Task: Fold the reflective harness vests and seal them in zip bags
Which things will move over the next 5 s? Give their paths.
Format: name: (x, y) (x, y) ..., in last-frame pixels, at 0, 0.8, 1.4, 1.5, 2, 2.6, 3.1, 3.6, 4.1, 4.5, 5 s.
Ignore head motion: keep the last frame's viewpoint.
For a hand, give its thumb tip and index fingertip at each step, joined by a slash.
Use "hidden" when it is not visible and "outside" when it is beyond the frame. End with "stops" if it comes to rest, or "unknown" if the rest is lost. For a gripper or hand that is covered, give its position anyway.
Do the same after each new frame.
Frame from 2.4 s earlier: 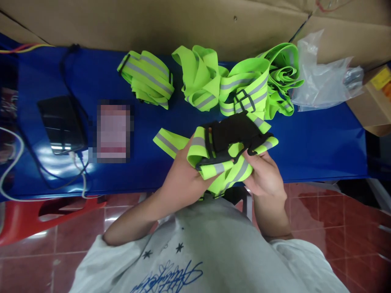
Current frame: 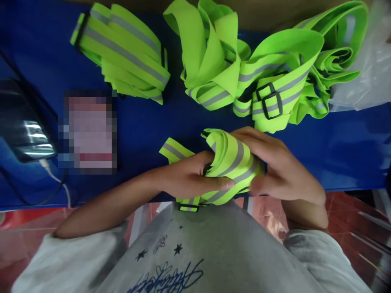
neon green reflective harness vest: (227, 167) (278, 184) (242, 177) (243, 183) (248, 174) (234, 184) (241, 206) (246, 184) (238, 189) (231, 178) (252, 172)
left hand: (241, 187)/(239, 183) (267, 249)/(252, 270) (249, 203)/(235, 216) (244, 205)/(231, 220) (251, 218)/(259, 208) (243, 214)/(246, 217) (243, 246)/(267, 220) (250, 221)/(243, 208) (246, 215)/(249, 199) (247, 201)/(244, 179) (250, 211)/(245, 196)
right hand: (238, 176)/(214, 141) (317, 127)/(273, 111) (264, 145)/(244, 126) (273, 172)/(237, 142) (248, 173)/(248, 167) (235, 165)/(220, 138) (233, 194)/(225, 152) (257, 169)/(245, 163) (260, 162)/(239, 146) (223, 175)/(227, 136) (252, 177)/(247, 150)

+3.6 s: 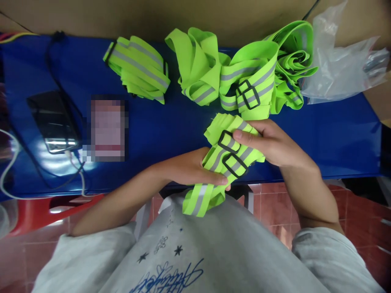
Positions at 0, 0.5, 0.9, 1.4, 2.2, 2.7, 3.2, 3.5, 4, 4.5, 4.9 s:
neon green reflective harness vest: (229, 155) (222, 159) (217, 153) (232, 145) (233, 147) (234, 140) (229, 150) (215, 161) (227, 148) (212, 144) (178, 127)
left hand: (233, 185)/(230, 181) (229, 179)/(234, 172) (231, 169)/(231, 157) (234, 179)/(233, 172) (229, 170)/(224, 148) (214, 152)/(213, 131) (233, 193)/(212, 118) (216, 188)/(212, 144) (211, 177)/(189, 118) (205, 145)/(205, 134) (174, 120)/(176, 112)
right hand: (232, 135)/(228, 140) (234, 130)/(221, 126) (209, 148)/(213, 120) (228, 140)/(227, 126) (245, 135)/(227, 137) (243, 142)/(240, 128) (216, 176)/(218, 149) (216, 173)/(234, 134) (215, 162)/(226, 138) (213, 164)/(218, 123) (380, 62)/(378, 62)

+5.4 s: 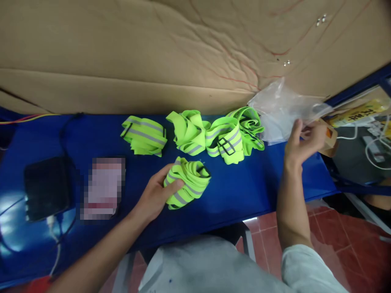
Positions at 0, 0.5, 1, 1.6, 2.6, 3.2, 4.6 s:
neon green reflective harness vest: (188, 181) (189, 224) (179, 222) (180, 216) (192, 213) (188, 210) (193, 194)
clear plastic zip bag: (288, 110) (199, 144) (197, 138) (183, 136) (199, 164) (198, 165) (179, 159)
left hand: (185, 181)/(185, 168) (188, 230)/(185, 209) (178, 226)/(171, 208) (179, 219)/(174, 203) (190, 213)/(185, 196) (184, 205)/(175, 197) (197, 211)/(185, 176)
right hand: (293, 121)/(291, 127) (205, 191)/(201, 183) (196, 168)/(194, 156) (191, 171)/(184, 154) (210, 196)/(199, 189) (217, 197)/(209, 195) (199, 204)/(215, 177)

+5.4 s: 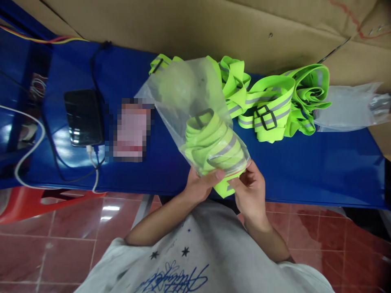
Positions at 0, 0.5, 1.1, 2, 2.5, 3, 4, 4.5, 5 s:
neon green reflective harness vest: (214, 149) (201, 143) (207, 143) (212, 144) (219, 155) (215, 160) (214, 159) (213, 161) (207, 169)
clear plastic zip bag: (195, 116) (201, 143) (207, 145) (217, 154) (221, 151) (217, 155) (216, 154) (216, 157) (211, 164)
left hand: (227, 174)/(225, 144) (222, 165)/(233, 157) (207, 167)/(223, 152) (222, 164)/(237, 147) (220, 127)/(232, 134) (227, 139)/(221, 136) (223, 131)/(223, 134) (226, 135)/(228, 140) (230, 147)/(228, 151)
right hand: (227, 173)/(234, 167) (236, 168)/(216, 146) (220, 172)/(220, 157) (233, 186)/(249, 160) (248, 137)/(251, 145) (238, 145)/(242, 148) (241, 137)/(242, 140) (242, 151)/(238, 140) (238, 164)/(249, 163)

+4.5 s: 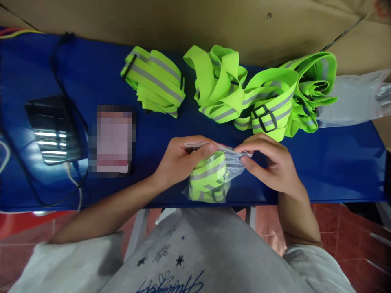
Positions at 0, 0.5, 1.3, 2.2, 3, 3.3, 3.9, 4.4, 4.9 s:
neon green reflective harness vest: (208, 176) (200, 185) (209, 173) (213, 183) (214, 187) (215, 187) (219, 181) (217, 184) (213, 188)
clear plastic zip bag: (211, 171) (205, 179) (213, 167) (216, 177) (217, 181) (216, 181) (221, 177) (220, 180) (215, 183)
left hand: (221, 146)/(224, 150) (226, 159)/(225, 161) (211, 135)/(215, 149) (229, 167)/(230, 155) (230, 171)/(233, 156) (229, 163)/(227, 158) (221, 151)/(230, 152) (223, 153)/(227, 157) (224, 160)/(222, 161)
right hand: (240, 161)/(235, 151) (236, 175)/(248, 174) (244, 155)/(247, 156) (236, 161)/(241, 161) (235, 164)/(236, 163) (237, 164)/(238, 164) (239, 157)/(242, 159) (237, 162)/(238, 162) (234, 164)/(236, 164)

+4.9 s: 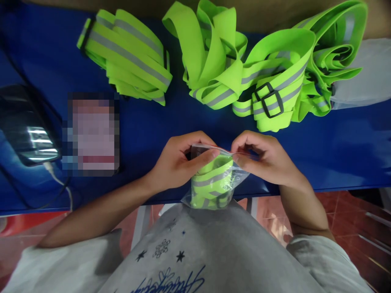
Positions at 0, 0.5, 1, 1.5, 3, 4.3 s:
neon green reflective harness vest: (211, 181) (209, 184) (208, 185) (211, 175) (383, 149) (383, 149)
clear plastic zip bag: (213, 177) (211, 179) (209, 180) (213, 171) (386, 150) (386, 150)
neon green reflective harness vest: (127, 56) (127, 56) (127, 56) (127, 56) (127, 56) (161, 118)
left hand: (222, 152)/(219, 153) (223, 154)/(218, 155) (222, 153)/(218, 155) (211, 137)/(219, 140) (218, 139)/(219, 142) (196, 177)/(213, 169)
right hand: (233, 157)/(235, 157) (229, 158)/(231, 158) (225, 155)/(228, 157) (242, 149)/(240, 144) outside (218, 170)/(213, 140)

